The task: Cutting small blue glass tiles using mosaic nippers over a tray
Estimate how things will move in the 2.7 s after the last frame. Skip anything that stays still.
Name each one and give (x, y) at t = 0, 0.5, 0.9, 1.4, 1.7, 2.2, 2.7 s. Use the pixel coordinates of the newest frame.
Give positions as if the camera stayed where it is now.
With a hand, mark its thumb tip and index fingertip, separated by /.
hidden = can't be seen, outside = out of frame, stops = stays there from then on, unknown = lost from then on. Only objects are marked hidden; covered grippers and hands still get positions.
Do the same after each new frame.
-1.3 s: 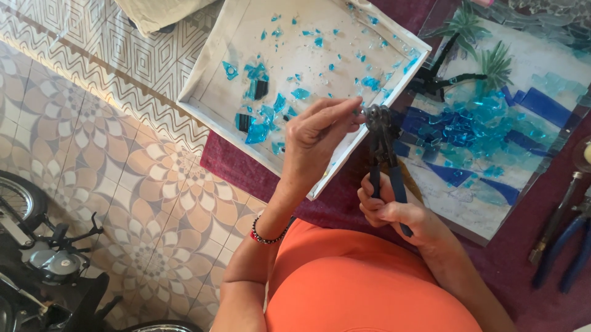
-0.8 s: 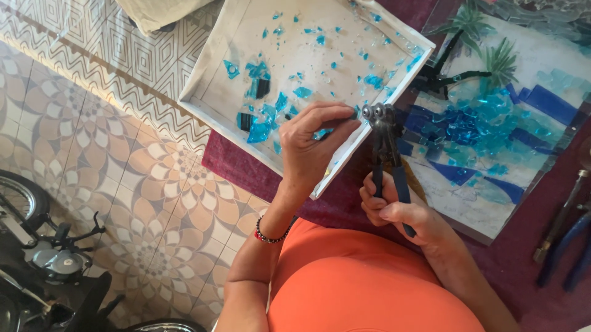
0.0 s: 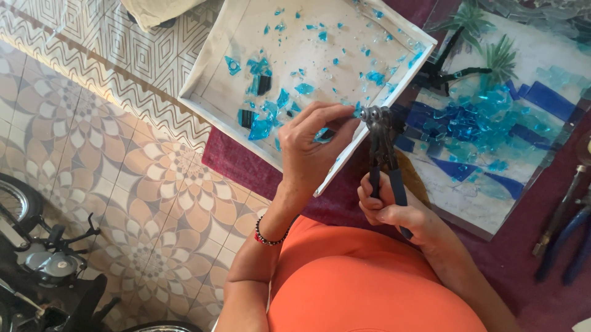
mosaic nippers with dark blue handles: (383, 157) (383, 162) (453, 178) (513, 207) (507, 177) (506, 182) (506, 182)
left hand: (356, 119)/(352, 110) (358, 125)/(355, 118) (429, 136)/(428, 129) (451, 166)/(469, 151) (424, 193)/(435, 182) (425, 171)/(441, 156) (434, 184)/(445, 168)
right hand: (373, 217)/(364, 193) (372, 222)/(362, 195) (403, 233)/(401, 202) (452, 230)/(470, 198) (454, 204)/(528, 180) (464, 205)/(537, 189) (454, 199)/(531, 191)

